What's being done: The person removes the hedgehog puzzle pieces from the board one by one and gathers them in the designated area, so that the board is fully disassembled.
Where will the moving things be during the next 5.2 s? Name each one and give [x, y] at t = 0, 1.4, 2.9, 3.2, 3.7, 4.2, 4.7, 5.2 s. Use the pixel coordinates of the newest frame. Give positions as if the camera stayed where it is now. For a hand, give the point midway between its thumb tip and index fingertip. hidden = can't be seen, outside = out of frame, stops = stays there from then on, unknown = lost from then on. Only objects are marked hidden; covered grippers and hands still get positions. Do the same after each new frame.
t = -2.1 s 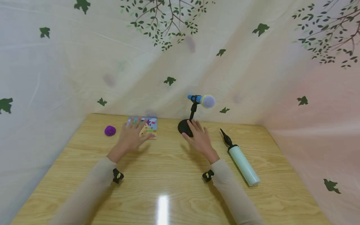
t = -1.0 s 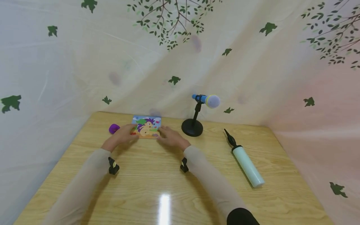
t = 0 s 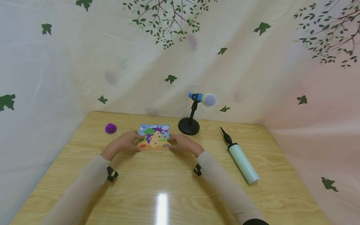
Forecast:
hedgehog puzzle board: [154, 137] [177, 150] stops
blue and green corner puzzle piece: [146, 129] [167, 141] stops
puzzle piece with purple hedgehog spikes: [155, 130] [177, 142] stops
left hand: [143, 144] [164, 158] [166, 149] [168, 144] stops
right hand: [168, 144] [193, 158] [190, 155] stops

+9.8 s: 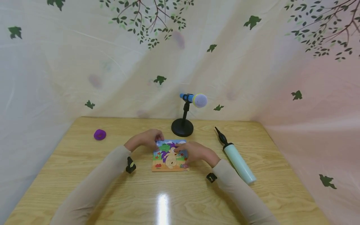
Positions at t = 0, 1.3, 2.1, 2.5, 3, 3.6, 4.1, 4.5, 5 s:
blue and green corner puzzle piece: [161, 145] [160, 145] [154, 143] [136, 143] [116, 145] [112, 147] stops
left hand: [162, 145] [161, 146] [154, 143] [135, 144] [117, 146] [113, 148] stops

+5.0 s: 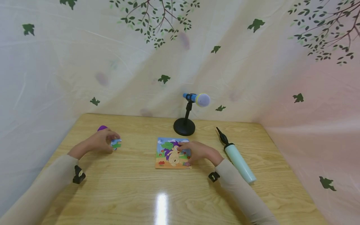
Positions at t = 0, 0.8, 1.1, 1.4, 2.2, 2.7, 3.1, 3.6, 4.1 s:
left hand: [117, 146] [146, 139] [161, 142] [170, 145] [173, 145] stops

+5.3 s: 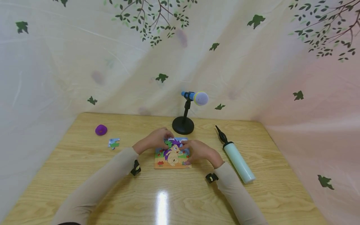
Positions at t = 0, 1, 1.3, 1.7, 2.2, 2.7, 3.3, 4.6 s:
puzzle piece with purple hedgehog spikes: [173, 142] [169, 141] [161, 138] [146, 137] [131, 141] [129, 144] stops
left hand: [172, 143] [168, 141] [159, 139] [145, 138] [129, 142] [128, 145] stops

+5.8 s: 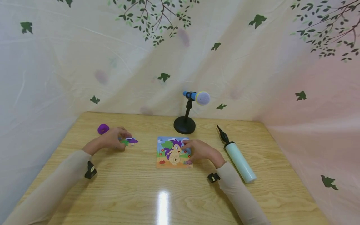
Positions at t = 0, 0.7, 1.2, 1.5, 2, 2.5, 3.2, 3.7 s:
left hand: [128, 143] [132, 141] [157, 138] [169, 141] [178, 144] [182, 144] stops

